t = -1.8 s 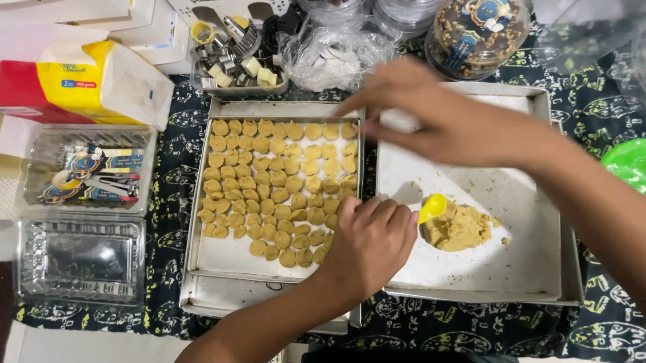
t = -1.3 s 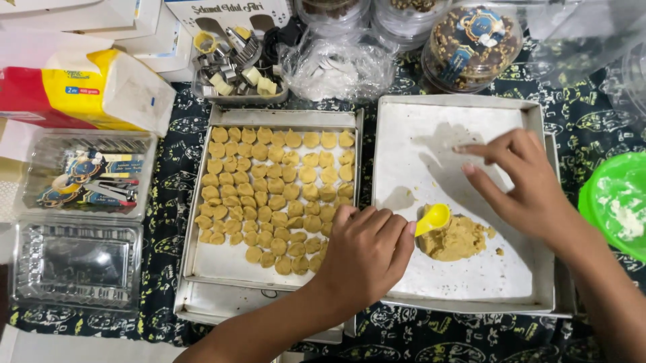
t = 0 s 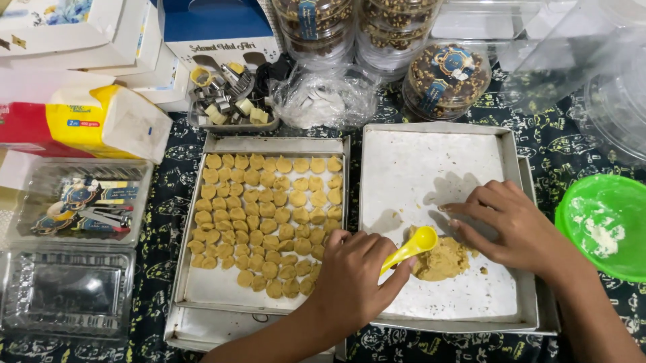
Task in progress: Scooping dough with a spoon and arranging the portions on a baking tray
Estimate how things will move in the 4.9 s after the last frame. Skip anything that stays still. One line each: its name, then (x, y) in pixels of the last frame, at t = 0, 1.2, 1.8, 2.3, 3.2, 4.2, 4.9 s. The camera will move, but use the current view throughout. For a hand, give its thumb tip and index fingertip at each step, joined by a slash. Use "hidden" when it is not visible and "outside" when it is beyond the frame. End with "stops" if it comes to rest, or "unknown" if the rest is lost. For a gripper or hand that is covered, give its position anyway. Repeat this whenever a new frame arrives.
right hand: (456, 229)/(455, 217) (459, 224)/(454, 213) (443, 270)/(432, 235) (441, 276)/(424, 250) (446, 261)/(438, 251) (439, 240)/(430, 235) (443, 239)/(437, 237)

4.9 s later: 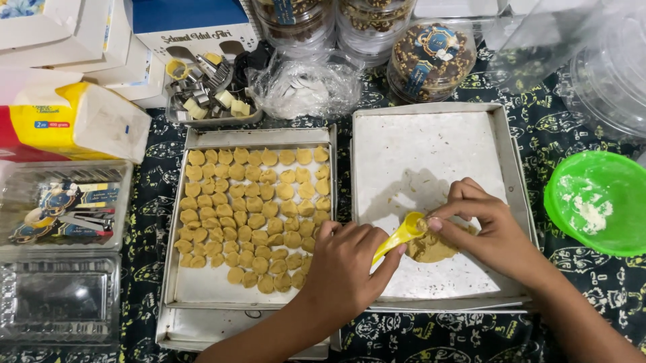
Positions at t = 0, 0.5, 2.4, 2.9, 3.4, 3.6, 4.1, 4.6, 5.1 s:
small round dough portion: (420, 224) (416, 227) (413, 221) (408, 221) (409, 221) (407, 221) (416, 229) stops
right hand: (432, 227)/(426, 224) (424, 231)/(423, 216) (597, 189)/(605, 179) (579, 209)/(588, 200) (576, 205)/(584, 203) (576, 204)/(581, 205) (452, 226)/(449, 212) (430, 245)/(431, 228) (431, 243)/(431, 225)

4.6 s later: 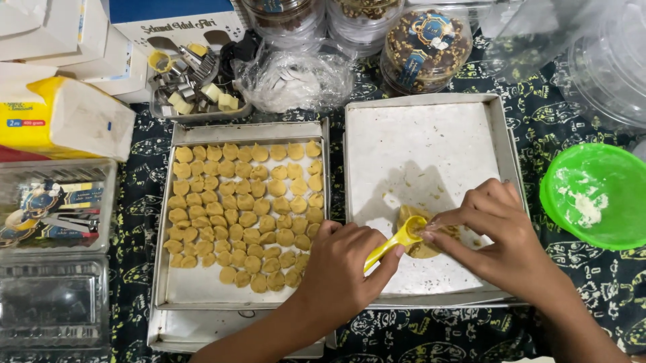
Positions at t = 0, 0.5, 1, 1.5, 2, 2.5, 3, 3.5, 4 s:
yellow plastic measuring spoon: (401, 238) (400, 239) (397, 234) (390, 226) (389, 224) (390, 225) (392, 225) (386, 221) (387, 222)
small round dough portion: (416, 228) (416, 229) (411, 223) (403, 215) (402, 213) (403, 214) (404, 215) (400, 208) (401, 211)
left hand: (400, 249)/(380, 260) (399, 249)/(380, 262) (397, 246)/(381, 254) (389, 239)/(375, 250) stops
right hand: (427, 241)/(428, 224) (429, 239)/(428, 221) (438, 228)/(439, 210) (412, 262)/(410, 229) (404, 256)/(408, 234) (406, 259)/(410, 239) (435, 254)/(428, 226) (425, 235)/(419, 206) (393, 247)/(410, 238)

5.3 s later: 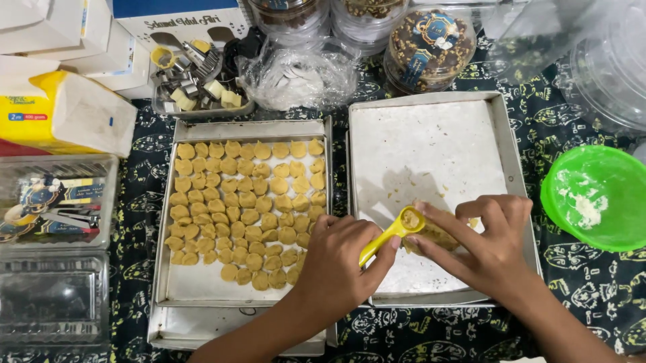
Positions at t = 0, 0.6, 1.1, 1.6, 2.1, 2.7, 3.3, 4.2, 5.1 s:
right hand: (413, 241)/(422, 206) (429, 231)/(421, 220) (425, 236)/(426, 215) (423, 240)/(422, 235) (423, 240)/(423, 231) (427, 238)/(435, 222) (427, 244)/(428, 232) (433, 241)/(438, 235) (429, 242)/(423, 233)

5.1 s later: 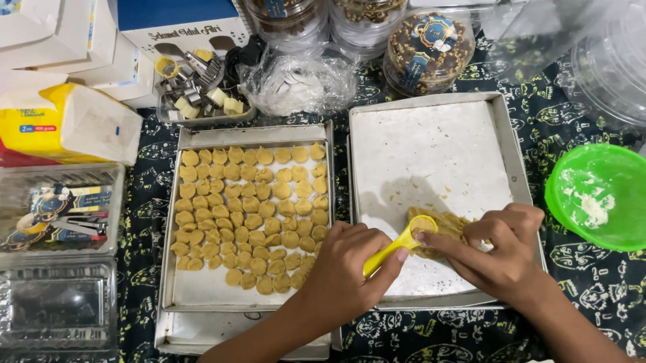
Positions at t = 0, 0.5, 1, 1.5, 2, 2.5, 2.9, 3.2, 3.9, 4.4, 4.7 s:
yellow plastic measuring spoon: (406, 240) (407, 240) (406, 241) (405, 240) (404, 239) (401, 237) (404, 234) (405, 232) (421, 254) (432, 277) (431, 279)
small round dough portion: (422, 228) (423, 229) (422, 229) (421, 229) (420, 228) (415, 224) (417, 228) (418, 233) (289, 237) (202, 276) hidden
left hand: (404, 254)/(387, 264) (405, 253)/(390, 261) (404, 254)/(385, 264) (403, 253)/(385, 264) (403, 251)/(387, 262) (401, 247)/(386, 257) (404, 247)/(379, 256) (401, 245)/(379, 254) (412, 266)/(385, 270) (421, 286)/(394, 283) (421, 286)/(392, 287)
right hand: (430, 244)/(424, 235) (426, 245)/(432, 227) (434, 242)/(433, 228) (429, 244)/(432, 222) (428, 242)/(431, 223) (424, 236)/(418, 217) (421, 249)/(416, 216) (424, 250)/(412, 227) (299, 243)/(298, 236) (195, 285)/(207, 274) (206, 266)/(200, 272)

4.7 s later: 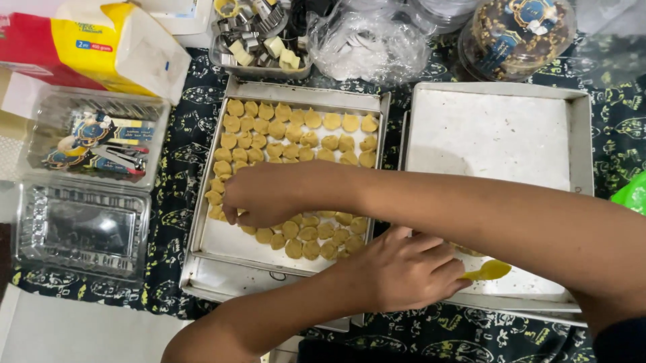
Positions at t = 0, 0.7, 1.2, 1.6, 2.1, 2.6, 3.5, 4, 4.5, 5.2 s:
yellow plastic measuring spoon: (485, 272) (481, 274) (481, 274) (477, 274) (480, 271) (478, 271) (458, 235) (443, 216) stops
left hand: (472, 278)/(439, 273) (472, 280)/(443, 269) (473, 278)/(454, 260) (471, 277)/(454, 258) (469, 276)/(448, 264) (466, 274)/(450, 261) (454, 247)/(431, 238) (441, 229)/(415, 227) (444, 227)/(420, 227) (444, 227)/(419, 231)
right hand: (243, 218)/(234, 223) (243, 240)/(255, 218) (243, 220)/(246, 223) (249, 222)/(245, 231) (250, 217)/(243, 225) (251, 212)/(253, 224) (372, 183)/(359, 160) (490, 223)/(474, 192) (479, 251)/(472, 203) (481, 246)/(481, 218)

